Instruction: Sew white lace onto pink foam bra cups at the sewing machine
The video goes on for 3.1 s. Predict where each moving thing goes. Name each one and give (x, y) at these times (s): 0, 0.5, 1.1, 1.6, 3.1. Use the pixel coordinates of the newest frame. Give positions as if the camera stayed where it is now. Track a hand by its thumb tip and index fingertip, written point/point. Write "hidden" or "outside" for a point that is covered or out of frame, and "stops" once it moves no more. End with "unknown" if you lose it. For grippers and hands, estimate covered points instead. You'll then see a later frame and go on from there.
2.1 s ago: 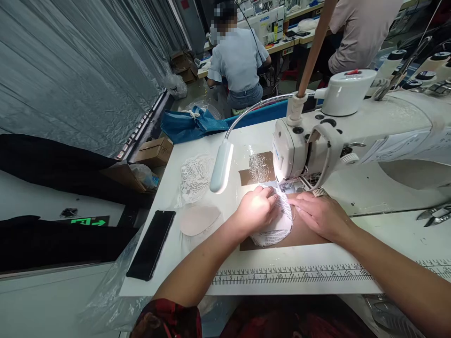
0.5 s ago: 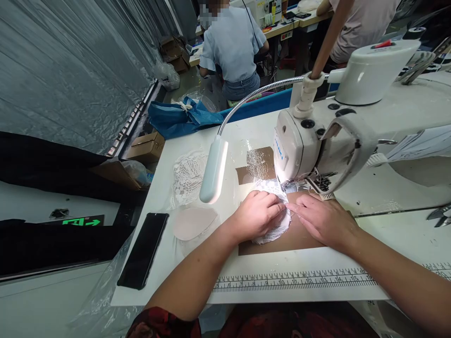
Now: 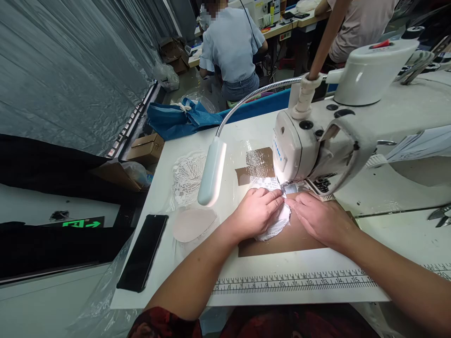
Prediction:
pink foam bra cup with white lace attached: (275, 212) (269, 201) (272, 198) (273, 197) (274, 248)
left hand: (281, 210)/(285, 200) (276, 206)/(284, 195) (276, 203)/(275, 185) (275, 204)/(273, 185) (272, 240)/(274, 219)
right hand: (301, 207)/(287, 203) (301, 207)/(286, 201) (299, 206)/(285, 198) (299, 207)/(285, 199) (291, 228)/(292, 226)

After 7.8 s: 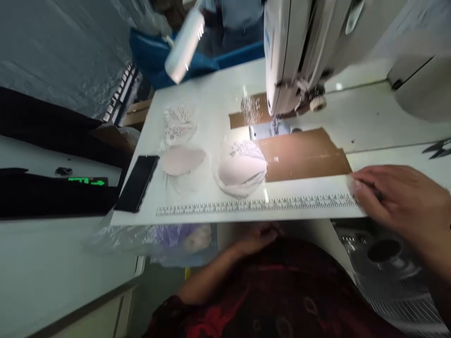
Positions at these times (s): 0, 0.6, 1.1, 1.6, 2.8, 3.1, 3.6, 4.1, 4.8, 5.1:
metal bobbin case: hidden (293, 260) (316, 266) (413, 229) (421, 146) (414, 143) (364, 148) (342, 159) stops
left hand: (285, 231)/(286, 225) (297, 263)/(301, 245) (323, 277)/(340, 260) (426, 244)/(436, 235) (426, 160)/(432, 146) (414, 158)/(421, 147) (368, 156)/(371, 151) unknown
right hand: (356, 182)/(354, 173) (305, 269)/(296, 254) (317, 266)/(302, 257) (412, 225)/(382, 215) (432, 142)/(400, 144) (428, 143)/(399, 140) (408, 152)/(392, 141) (381, 163)/(354, 154) (378, 158)/(350, 156) (381, 156)/(356, 158)

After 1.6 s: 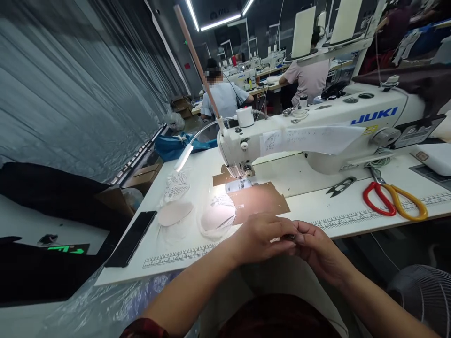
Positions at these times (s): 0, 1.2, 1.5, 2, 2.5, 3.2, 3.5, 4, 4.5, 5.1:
metal bobbin case: (290, 238) (300, 193) (298, 192) (285, 196) (278, 203) stops
bobbin wound with white thread: hidden hidden hidden hidden (307, 94) (297, 106) (296, 106) (300, 106) (297, 104) (298, 108)
left hand: (296, 245)/(302, 240) (307, 200)/(306, 193) (303, 200)/(303, 193) (289, 200)/(291, 197) (308, 167)/(316, 156) (294, 107)/(301, 114) (292, 109)/(299, 112) (293, 106)/(294, 111) (295, 106)/(298, 109) (291, 108)/(296, 111)
right hand: (292, 236)/(286, 235) (304, 190)/(297, 192) (303, 191)/(298, 190) (310, 196)/(303, 190) (307, 203)/(292, 199) (303, 200)/(289, 200) (302, 199)/(291, 202) (301, 200)/(292, 205) (301, 198)/(294, 203) (304, 196)/(293, 194)

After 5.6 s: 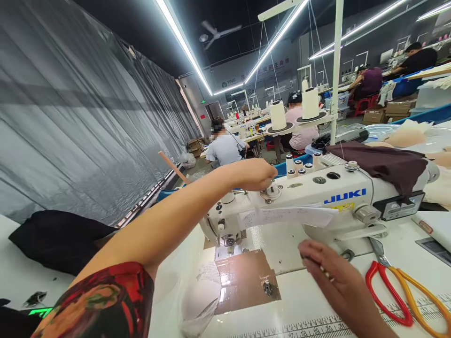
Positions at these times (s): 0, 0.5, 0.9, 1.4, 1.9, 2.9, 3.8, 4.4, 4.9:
metal bobbin case: (268, 287) (268, 287) (268, 287) (268, 287) (268, 287) (268, 287) (268, 287) (269, 290) (265, 315)
empty metal bobbin: hidden (267, 187) (269, 188) (273, 190) stops
bobbin wound with white thread: (271, 177) hidden hidden hidden hidden hidden (250, 315) outside (308, 319)
black thread snips: (347, 255) (347, 255) (347, 255) (347, 255) (336, 259) (307, 269) (330, 282) stops
left hand: (265, 181)/(264, 186) (225, 305)/(232, 301) (236, 300)/(240, 293) (236, 290)/(235, 289) (246, 326)/(244, 326) (256, 335)/outside (248, 309)/(257, 309) (260, 292)/(271, 282) (261, 317)/(266, 313)
right hand: (307, 261)/(297, 251) (267, 189)/(262, 184) (266, 190)/(267, 185) (271, 221)/(267, 196) (342, 263)/(328, 258) (299, 280)/(297, 266) (269, 329)/(265, 311) outside (307, 325)/(305, 311)

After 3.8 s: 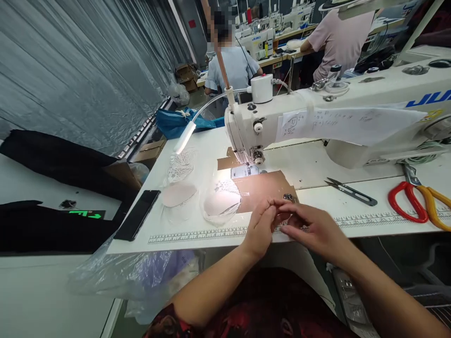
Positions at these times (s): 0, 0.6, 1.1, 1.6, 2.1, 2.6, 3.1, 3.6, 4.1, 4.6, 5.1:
metal bobbin case: (288, 198) (288, 198) (290, 211) (280, 218) (274, 211) (262, 208) (258, 211) (254, 210) (258, 212) (269, 234) (277, 271)
bobbin wound with white thread: (276, 210) (377, 226) (344, 211) (285, 218) hidden hidden hidden hidden hidden hidden hidden
left hand: (277, 206)/(283, 206) (284, 196)/(294, 191) (296, 208)/(294, 209) (283, 214)/(280, 222) (273, 208)/(275, 204) (262, 202)/(264, 202) (256, 199)/(260, 200) (251, 201)/(256, 204) (257, 202)/(262, 207) (263, 231)/(270, 222) (266, 274)/(278, 266)
right hand: (294, 219)/(288, 209) (389, 229)/(362, 227) (343, 215)/(341, 207) (285, 224)/(285, 214) (289, 227)/(283, 220) (267, 222)/(263, 209) (268, 233)/(262, 231) (270, 234)/(263, 232) (259, 237)/(253, 244) (275, 194)/(278, 201) (284, 189)/(279, 183)

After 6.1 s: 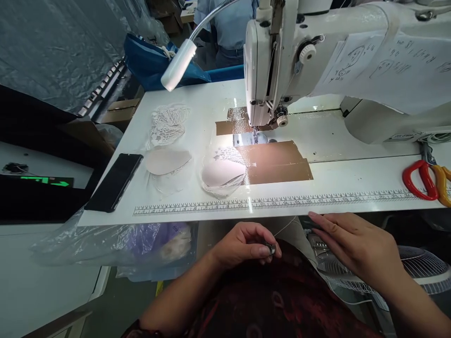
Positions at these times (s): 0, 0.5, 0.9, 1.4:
metal bobbin case: (271, 250) (272, 256) (269, 237) (270, 230)
black thread snips: (315, 219) (318, 191) (351, 177) (351, 177)
left hand: (270, 252)/(272, 247) (271, 259)/(275, 252) (270, 243)/(274, 230) (262, 246)/(264, 239)
right hand: (321, 229)/(309, 211) (324, 201)/(316, 184) (295, 230)/(291, 222) (271, 231)/(272, 231)

